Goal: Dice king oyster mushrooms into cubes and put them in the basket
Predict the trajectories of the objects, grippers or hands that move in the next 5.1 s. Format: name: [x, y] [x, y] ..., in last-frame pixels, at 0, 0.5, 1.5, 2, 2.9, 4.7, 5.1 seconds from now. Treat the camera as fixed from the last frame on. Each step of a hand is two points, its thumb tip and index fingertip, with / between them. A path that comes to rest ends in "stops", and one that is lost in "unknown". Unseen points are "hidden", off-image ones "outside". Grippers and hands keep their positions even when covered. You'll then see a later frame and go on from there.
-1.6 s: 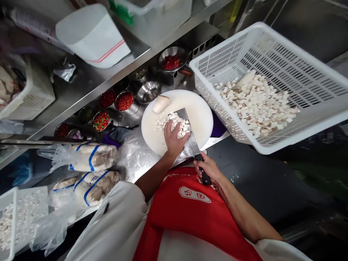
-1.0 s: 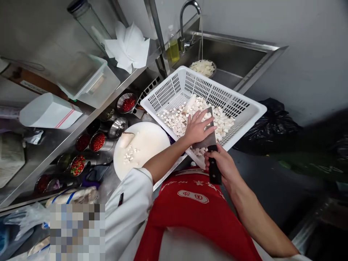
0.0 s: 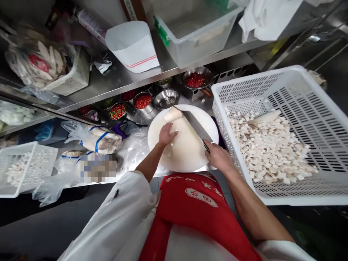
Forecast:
steel cleaver with black handle: [198, 130] [202, 150] [203, 150] outside [187, 137] [177, 145] [173, 142]
small handful of mushroom cubes: [171, 132] [178, 133] [191, 136] [244, 120] hidden hidden hidden
king oyster mushroom chunk: [172, 115] [172, 115] [172, 115] [172, 115] [168, 148] [167, 141] [165, 141]
left hand: [177, 132]/[173, 125] [184, 133]/[184, 124] [198, 135]/[196, 131] [255, 117]/[254, 118] [171, 156]/[170, 142] [171, 145]/[171, 144] [169, 147]/[169, 144]
right hand: [207, 151]/[203, 140] [211, 175]/[209, 165] [212, 178]/[208, 173] [334, 224]/outside [197, 159]/[193, 150] [190, 156]/[186, 154] [186, 154]/[183, 152]

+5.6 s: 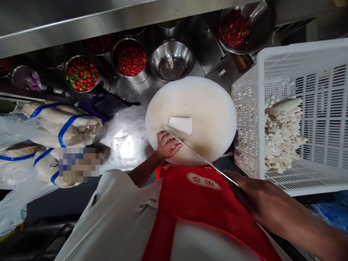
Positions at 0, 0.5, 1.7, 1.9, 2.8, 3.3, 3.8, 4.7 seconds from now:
steel cleaver with black handle: [198, 155] [178, 137] [192, 152] [178, 140] [180, 135] [189, 148] [181, 144] [168, 138]
king oyster mushroom chunk: [173, 138] [172, 140] [171, 140] [171, 141] [169, 143] [170, 141] [170, 144] [170, 145]
right hand: [229, 190]/[218, 174] [198, 155]/[193, 150] [216, 176]/[207, 165] [202, 162]/[196, 156] [195, 154]/[194, 147] [217, 173]/[209, 166] unknown

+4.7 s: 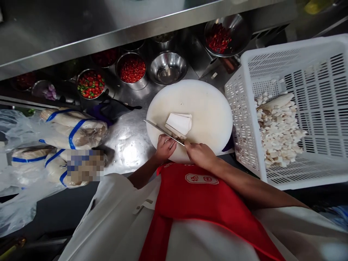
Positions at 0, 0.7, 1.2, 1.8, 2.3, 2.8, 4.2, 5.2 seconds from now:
steel cleaver with black handle: [169, 135] [175, 133] [220, 146] [199, 161] [200, 165] [208, 158] [182, 147] [175, 145]
king oyster mushroom chunk: [170, 140] [166, 137] [175, 137] [182, 148] [175, 147] [173, 144] [172, 149] [170, 152]
left hand: [176, 142]/[175, 141] [170, 138]/[167, 133] [167, 140]/[176, 135] [186, 155]/[183, 144] [176, 150]/[175, 140] [182, 149]/[178, 140] [175, 148]/[174, 146] [176, 152]/[174, 149]
right hand: [191, 150]/[186, 145] [197, 156]/[193, 153] [226, 175]/[225, 174] [210, 188]/[208, 173] [216, 194]/[208, 180] [229, 182]/[216, 172] [211, 155]/[207, 156] [195, 154]/[195, 154]

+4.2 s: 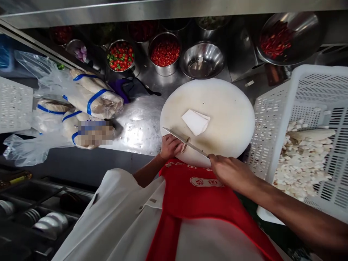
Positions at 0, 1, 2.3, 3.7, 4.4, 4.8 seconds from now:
steel cleaver with black handle: [189, 145] [182, 141] [188, 150] [183, 150] [181, 148] [192, 145]
left hand: [181, 144]/[181, 142] [181, 148]/[180, 145] [182, 153]/[183, 152] [181, 155]/[183, 154] [180, 153]/[183, 152] [174, 149]/[181, 147]
right hand: [216, 163]/[211, 162] [200, 156]/[199, 156] [210, 170]/[210, 174] [202, 167]/[202, 169] [199, 168]/[196, 164] [206, 168]/[203, 170]

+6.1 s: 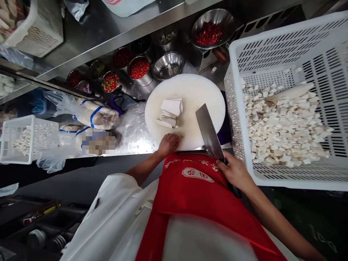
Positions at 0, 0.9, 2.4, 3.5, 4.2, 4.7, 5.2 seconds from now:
steel cleaver with black handle: [210, 136] [204, 128] [212, 119] [201, 128] [174, 138] [174, 123] [176, 123]
king oyster mushroom chunk: [174, 138] [192, 125] hidden hidden hidden hidden hidden
stack of white mushroom slices: [172, 107] [172, 107] [174, 104] [176, 102] [132, 126] [168, 130] [168, 128]
left hand: [180, 140]/[180, 137] [196, 127]/[198, 126] [179, 90]/[177, 89] [174, 106]/[177, 101] [132, 126]/[127, 122] [169, 142]/[164, 130] [171, 135]/[158, 122]
right hand: [218, 160]/[214, 153] [221, 150]/[214, 141] [221, 156]/[216, 135] [216, 159]/[211, 142] [201, 156]/[187, 145] [195, 138]/[186, 128] [192, 136]/[189, 134]

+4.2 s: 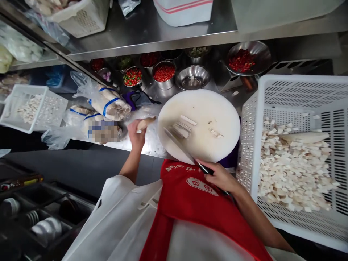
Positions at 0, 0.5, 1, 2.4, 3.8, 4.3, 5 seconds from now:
steel cleaver with black handle: [184, 149] [188, 134] [189, 135] [186, 133] [183, 141] [182, 144] [178, 141]
stack of white mushroom slices: [145, 125] [176, 138] [177, 136] [178, 136] [176, 138] [175, 139] [173, 139]
left hand: [146, 126]/[142, 121] [176, 150]/[174, 138] [179, 144]/[170, 128] [177, 147]/[171, 128] [178, 143]/[180, 142] [176, 144]/[177, 142] [173, 144]/[174, 142]
right hand: [208, 175]/[195, 160] [206, 156]/[198, 143] [203, 153]/[199, 149] [203, 155]/[201, 149] [194, 163]/[191, 156] [192, 168]/[188, 158] [187, 164]/[184, 156]

